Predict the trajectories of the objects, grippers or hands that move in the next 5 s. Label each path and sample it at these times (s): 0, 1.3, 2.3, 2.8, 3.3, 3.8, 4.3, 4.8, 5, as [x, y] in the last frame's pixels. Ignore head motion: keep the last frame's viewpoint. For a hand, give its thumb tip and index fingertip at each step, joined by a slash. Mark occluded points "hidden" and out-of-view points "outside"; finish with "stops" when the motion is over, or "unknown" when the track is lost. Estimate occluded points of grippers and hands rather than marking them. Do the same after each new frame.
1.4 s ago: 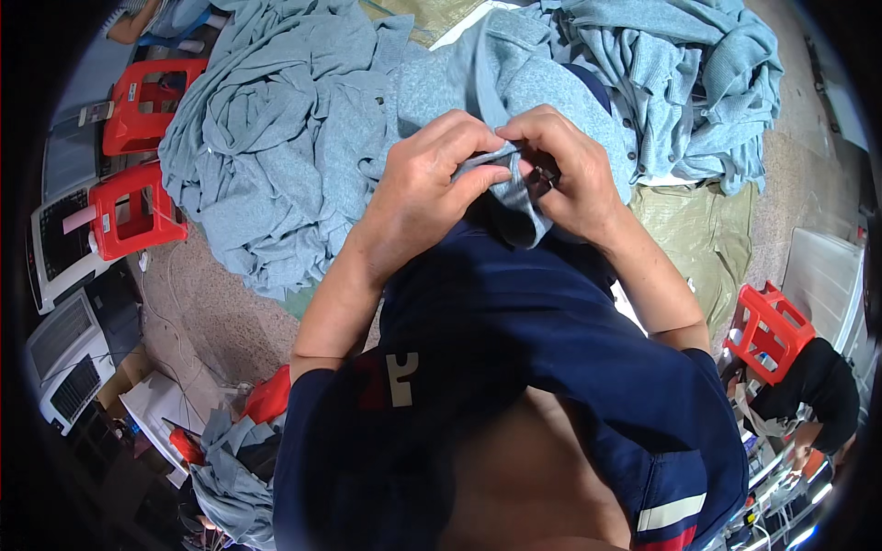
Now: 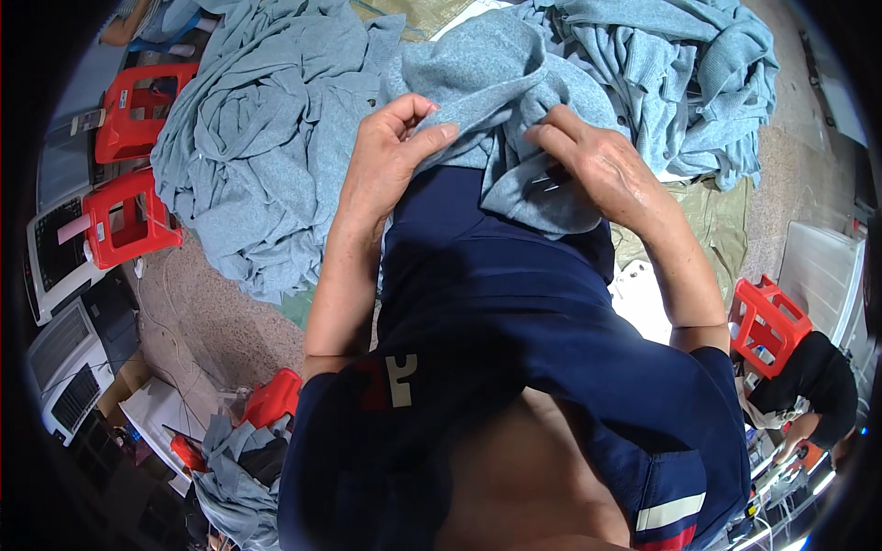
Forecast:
light blue buttoned cardigan: [499, 117] [483, 132] [483, 124] [467, 140] [495, 135] [503, 129] [504, 130] [502, 130] [518, 144]
small black thread snips: [555, 176] [535, 197] hidden hidden hidden [510, 223] [503, 228] [530, 255] [542, 268]
left hand: [451, 128]/[443, 124] [350, 162]/[345, 147] [491, 175]/[490, 159] [550, 211]/[551, 202] [512, 193]/[508, 192] [496, 194]/[487, 200] [493, 195]/[485, 203] [482, 204]/[469, 208] [376, 170]/[368, 170]
right hand: [562, 158]/[551, 150] [518, 185]/[525, 178] [512, 172]/[516, 155] [558, 208]/[550, 188] [521, 206]/[525, 194] [512, 214]/[511, 196] [508, 222]/[515, 213] [520, 207]/[519, 202] [560, 234]/[560, 229]

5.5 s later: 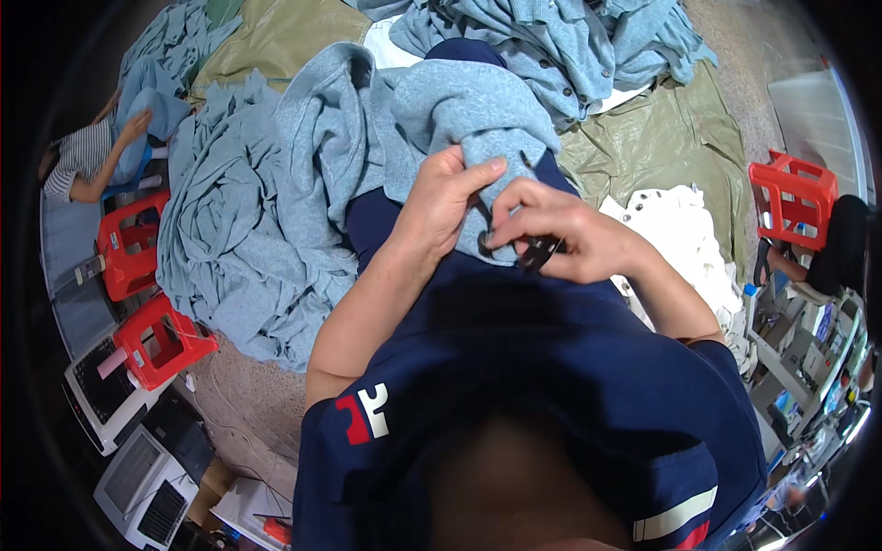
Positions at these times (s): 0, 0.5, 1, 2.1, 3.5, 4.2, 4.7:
light blue buttoned cardigan: [434, 131] [452, 131] [450, 131] [438, 130] outside [401, 124] [328, 162]
small black thread snips: [539, 251] [550, 167] hidden [541, 158] hidden [629, 143] [472, 104]
left hand: [502, 158]/[510, 156] [479, 168]/[487, 149] [482, 171]/[489, 149] [496, 173]/[498, 152] unknown
right hand: [529, 259]/[509, 249] [548, 177]/[552, 159] [533, 181]/[532, 168] [525, 172]/[523, 186] unknown

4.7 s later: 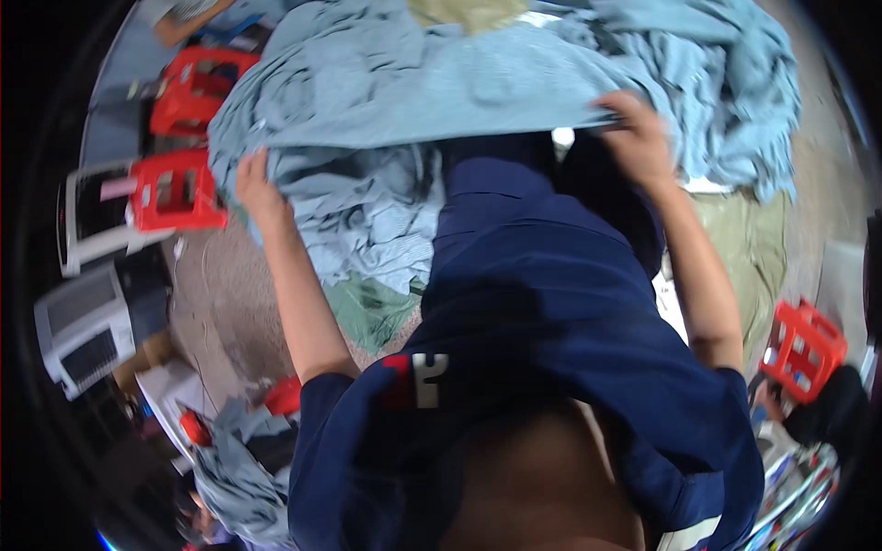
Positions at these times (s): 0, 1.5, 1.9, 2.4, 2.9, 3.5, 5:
light blue buttoned cardigan: [462, 96] [525, 105] [507, 88] [551, 65] [537, 65] [544, 88] [576, 84]
small black thread snips: [608, 120] [667, 84] [679, 87] [569, 168] [543, 137] [563, 117] [514, 154]
left hand: [262, 151]/[260, 148] [441, 140]/[439, 143] [394, 110]/[406, 96] [515, 104]/[520, 107] [510, 144]/[501, 123] [476, 110]/[468, 104] [485, 152]/[479, 131]
right hand: [606, 128]/[596, 104] [646, 91]/[629, 83] [657, 84]/[637, 59] [548, 131]/[550, 121] [515, 136]/[519, 106] [557, 120]/[556, 104] [500, 150]/[496, 130]

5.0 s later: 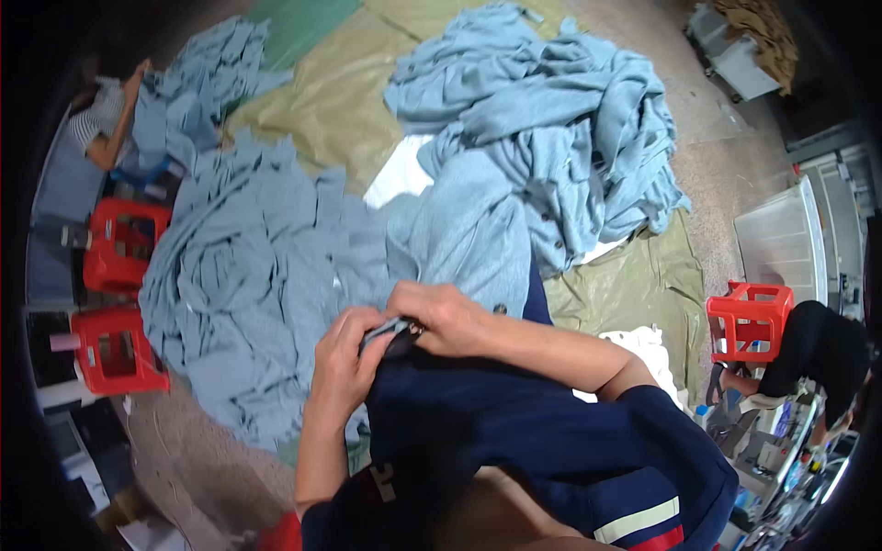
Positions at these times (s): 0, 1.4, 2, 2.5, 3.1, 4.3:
light blue buttoned cardigan: [455, 248] [360, 319] [369, 301] [368, 299] [391, 310] [388, 291]
small black thread snips: [415, 331] [460, 350] [439, 347] [443, 317] [531, 287] [473, 326]
left hand: [390, 336]/[380, 320] [402, 316]/[409, 312] [418, 357]/[407, 342] [409, 330]/[401, 325] [345, 384]/[340, 378] [450, 342]/[434, 324]
right hand: [403, 328]/[395, 314] [439, 328]/[431, 324] [421, 344]/[412, 327] [428, 324]/[424, 313] [519, 290]/[507, 277] [443, 328]/[446, 309]

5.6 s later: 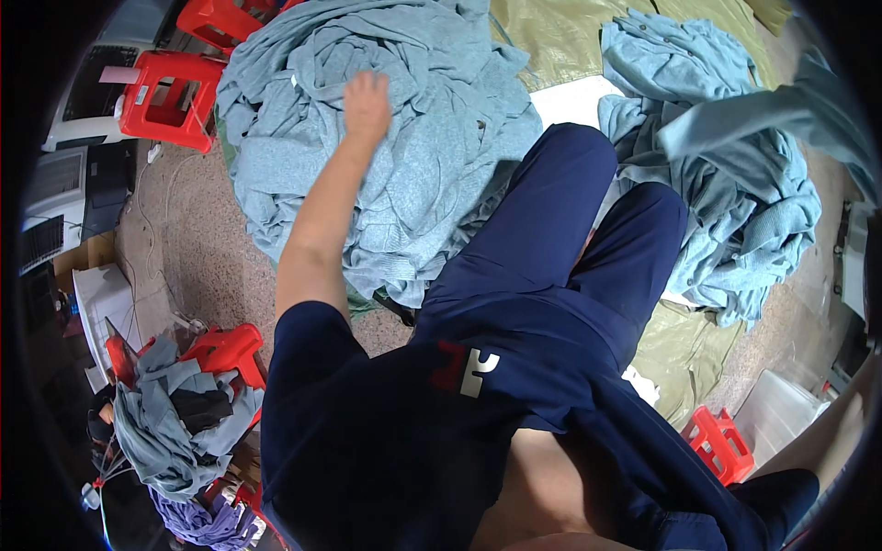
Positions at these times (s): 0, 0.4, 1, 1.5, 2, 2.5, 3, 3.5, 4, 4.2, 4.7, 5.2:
light blue buttoned cardigan: hidden [744, 153] [766, 184] [766, 184] [766, 184] hidden hidden hidden hidden hidden hidden hidden
light blue buttoned cardigan: [434, 145] [434, 145] [434, 145] [434, 145] [550, 259] [626, 258] [644, 212] [648, 98] [624, 269] [648, 282] [635, 273] [632, 274]
small black thread snips: hidden hidden hidden [564, 208] [720, 279] [777, 317] hidden hidden hidden hidden [620, 342] [576, 316]
left hand: [387, 101]/[383, 85] [396, 141]/[396, 133] [362, 102]/[356, 85] [486, 185]/[462, 178] [443, 296]/[444, 272] [463, 276]/[469, 271] [579, 172]/[609, 149] unknown

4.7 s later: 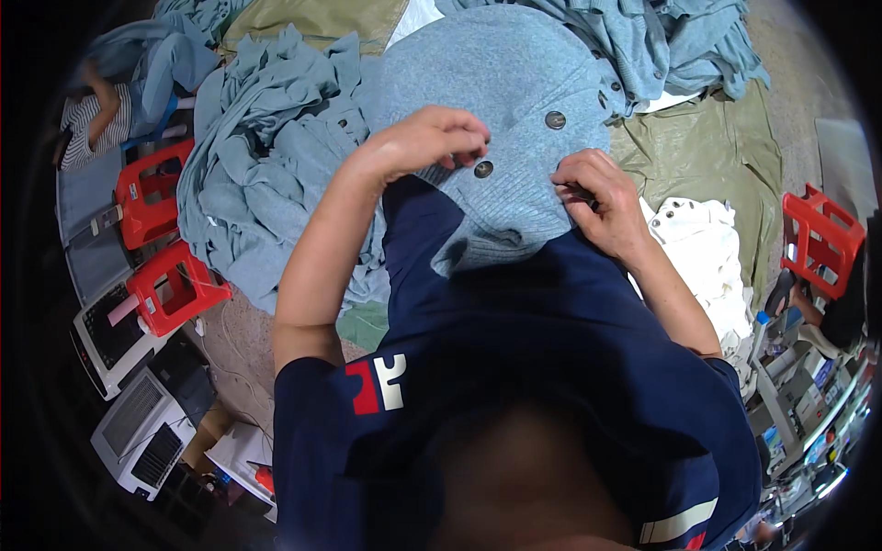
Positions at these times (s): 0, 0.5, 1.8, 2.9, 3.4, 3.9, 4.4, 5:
light blue buttoned cardigan: [496, 124] [505, 126] [463, 171] [529, 135] [404, 158] [390, 180] [408, 165] [316, 154]
small black thread snips: [582, 194] [500, 209] hidden [822, 144] [556, 207] [478, 85] [539, 9] [468, 189]
left hand: [478, 143]/[483, 145] [385, 88]/[373, 74] [384, 318]/[377, 316] [393, 229]/[388, 205] [410, 128]/[400, 103] [382, 143]/[380, 138] [331, 167]/[329, 162] [375, 137]/[388, 127]
right hand: [571, 194]/[561, 178] [499, 216]/[519, 200] [626, 149]/[625, 155] [801, 122]/[805, 111] [543, 217]/[494, 209] [468, 110]/[444, 106] [500, 27]/[489, 22] [430, 152]/[406, 144]

